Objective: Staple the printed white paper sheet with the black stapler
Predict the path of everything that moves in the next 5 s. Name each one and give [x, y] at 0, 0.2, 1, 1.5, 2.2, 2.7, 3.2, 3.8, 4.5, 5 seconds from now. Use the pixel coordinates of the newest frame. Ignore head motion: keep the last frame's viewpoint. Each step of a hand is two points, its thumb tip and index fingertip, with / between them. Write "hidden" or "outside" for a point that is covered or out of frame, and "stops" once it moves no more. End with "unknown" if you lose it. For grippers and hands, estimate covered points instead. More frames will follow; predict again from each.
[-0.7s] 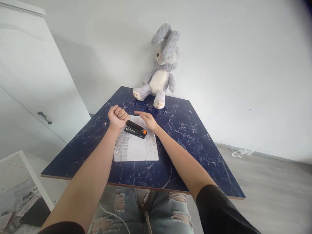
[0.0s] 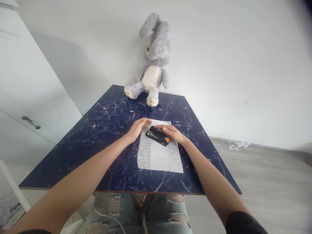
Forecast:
black stapler: [157, 135] [157, 135] [156, 137] [157, 131] [161, 125] [159, 135] stops
small strip of staples: hidden [134, 112] [134, 112] [134, 112] [134, 112] [134, 112] hidden hidden [135, 116] [147, 122]
small strip of staples: hidden hidden hidden hidden [146, 119] [161, 120] [175, 120] [178, 122] hidden hidden
left hand: [149, 119]/[151, 122] [148, 119]/[151, 123] [146, 115]/[150, 123] [141, 112]/[148, 119] [144, 117]/[145, 119] [157, 133]/[155, 128] [135, 116]/[135, 117] [135, 119]/[135, 113] [133, 118]/[136, 118] [148, 124]/[147, 123]
right hand: [164, 129]/[156, 129] [160, 139]/[156, 134] [167, 142]/[157, 136] [159, 137]/[154, 130] [164, 129]/[160, 124] [158, 140]/[155, 131] [177, 120]/[174, 119] [182, 121]/[180, 122] [177, 121]/[175, 122] [170, 124]/[169, 126]

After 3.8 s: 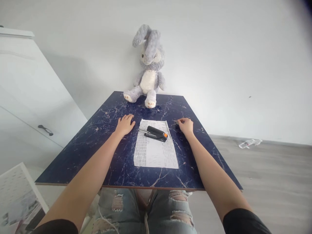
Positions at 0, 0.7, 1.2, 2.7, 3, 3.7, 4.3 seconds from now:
black stapler: [156, 134] [156, 134] [156, 134] [156, 134] [154, 137] [153, 139] [177, 125]
small strip of staples: hidden [133, 118] [143, 122] hidden hidden hidden hidden
left hand: [134, 121]/[134, 116] [132, 120]/[135, 120] [145, 124]/[144, 124] [142, 132]/[145, 130] [145, 142]/[149, 131] [146, 135]/[149, 131] [144, 133]/[145, 126]
right hand: [179, 120]/[178, 121] [174, 120]/[173, 121] [166, 123]/[166, 126] [160, 132]/[159, 131] [151, 139]/[151, 135] [153, 142]/[152, 138] [175, 127]/[178, 126]

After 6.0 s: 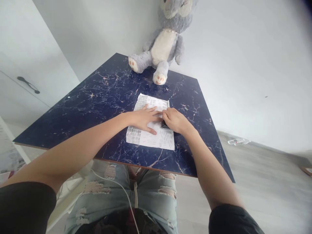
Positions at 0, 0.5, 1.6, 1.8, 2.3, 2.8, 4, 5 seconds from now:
black stapler: [167, 124] [166, 123] [159, 120] [176, 130] [181, 133] [138, 112] [161, 123] [157, 122]
printed white paper sheet: [152, 122] [152, 122] [151, 125] [167, 133] [170, 136] [124, 116] [151, 126] [151, 126]
left hand: [154, 135]/[164, 122] [154, 134]/[166, 119] [145, 93]/[145, 96] [146, 93]/[146, 96] [137, 81]/[132, 90] [94, 61]/[96, 79] [148, 100]/[151, 102] [147, 89]/[150, 99]
right hand: [162, 113]/[165, 121] [159, 117]/[162, 122] [158, 120]/[161, 120] [172, 127]/[177, 129] [175, 112]/[179, 107] [130, 94]/[136, 89] [159, 109]/[163, 113] [168, 127]/[159, 122]

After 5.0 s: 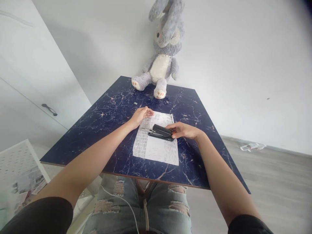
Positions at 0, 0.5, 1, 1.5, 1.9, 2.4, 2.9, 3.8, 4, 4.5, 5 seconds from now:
black stapler: [161, 133] [163, 121] [165, 119] [165, 127] stops
small strip of staples: hidden hidden hidden hidden [166, 116] [182, 117] hidden hidden hidden hidden hidden
small strip of staples: [136, 103] [136, 103] [136, 103] [136, 103] [136, 103] [136, 105] [137, 107] [153, 115] [153, 117] hidden hidden
left hand: [150, 104]/[153, 113] [150, 104]/[154, 109] [155, 112]/[153, 112] [163, 119]/[161, 112] [161, 119]/[159, 112] [137, 110]/[139, 105] [135, 108]/[138, 108] [155, 117]/[153, 116] [155, 117]/[154, 116] [154, 121]/[156, 119] [154, 122]/[155, 121]
right hand: [172, 138]/[163, 133] [168, 124]/[159, 118] [171, 121]/[163, 116] [162, 124]/[159, 117] [169, 119]/[165, 118] [183, 117]/[185, 117] [179, 113]/[178, 114] [170, 118]/[170, 122] stops

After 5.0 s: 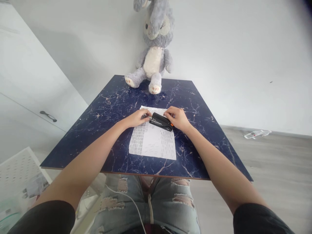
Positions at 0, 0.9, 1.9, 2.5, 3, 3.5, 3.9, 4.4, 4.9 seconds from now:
black stapler: [161, 122] [161, 122] [178, 113] [177, 116] [175, 114] [167, 117] [176, 112] [162, 126] [181, 132]
printed white paper sheet: [153, 133] [153, 133] [153, 133] [151, 132] [151, 139] [150, 142] [151, 140] [153, 140] [173, 143]
left hand: [150, 119]/[151, 117] [146, 118]/[148, 115] [154, 125]/[158, 117] [153, 126]/[156, 118] [159, 137]/[168, 128] [161, 140]/[167, 134] [160, 139]/[167, 134] [148, 107]/[144, 114] [147, 109]/[141, 115]
right hand: [165, 113]/[166, 118] [162, 119]/[160, 117] [178, 111]/[177, 109] [176, 114]/[175, 112] [173, 115]/[171, 112] [163, 117]/[165, 115] [176, 115]/[176, 112] [158, 121]/[161, 119] [179, 118]/[182, 123]

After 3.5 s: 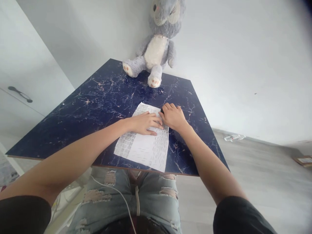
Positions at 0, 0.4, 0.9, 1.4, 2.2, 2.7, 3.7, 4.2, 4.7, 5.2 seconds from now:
black stapler: [164, 112] [174, 109] [158, 121] [176, 129] [139, 119] [136, 119] [162, 121] [161, 121] [156, 109] [160, 112]
printed white paper sheet: [145, 136] [146, 134] [148, 135] [167, 139] [128, 129] [125, 131] [153, 131] stops
left hand: [156, 135]/[163, 130] [155, 134]/[162, 130] [147, 99]/[141, 106] [145, 102]/[138, 107] [108, 81]/[107, 88] [107, 83]/[108, 90] [145, 107]/[150, 109] [142, 92]/[150, 102] [143, 96]/[146, 100] [138, 89]/[140, 93]
right hand: [160, 112]/[162, 111] [173, 112]/[173, 109] [155, 115]/[158, 114] [177, 115]/[178, 120] [133, 105]/[128, 97] [125, 105]/[119, 101] [168, 128]/[158, 118] [166, 130]/[158, 121] [164, 112]/[153, 102] [162, 116]/[159, 112]

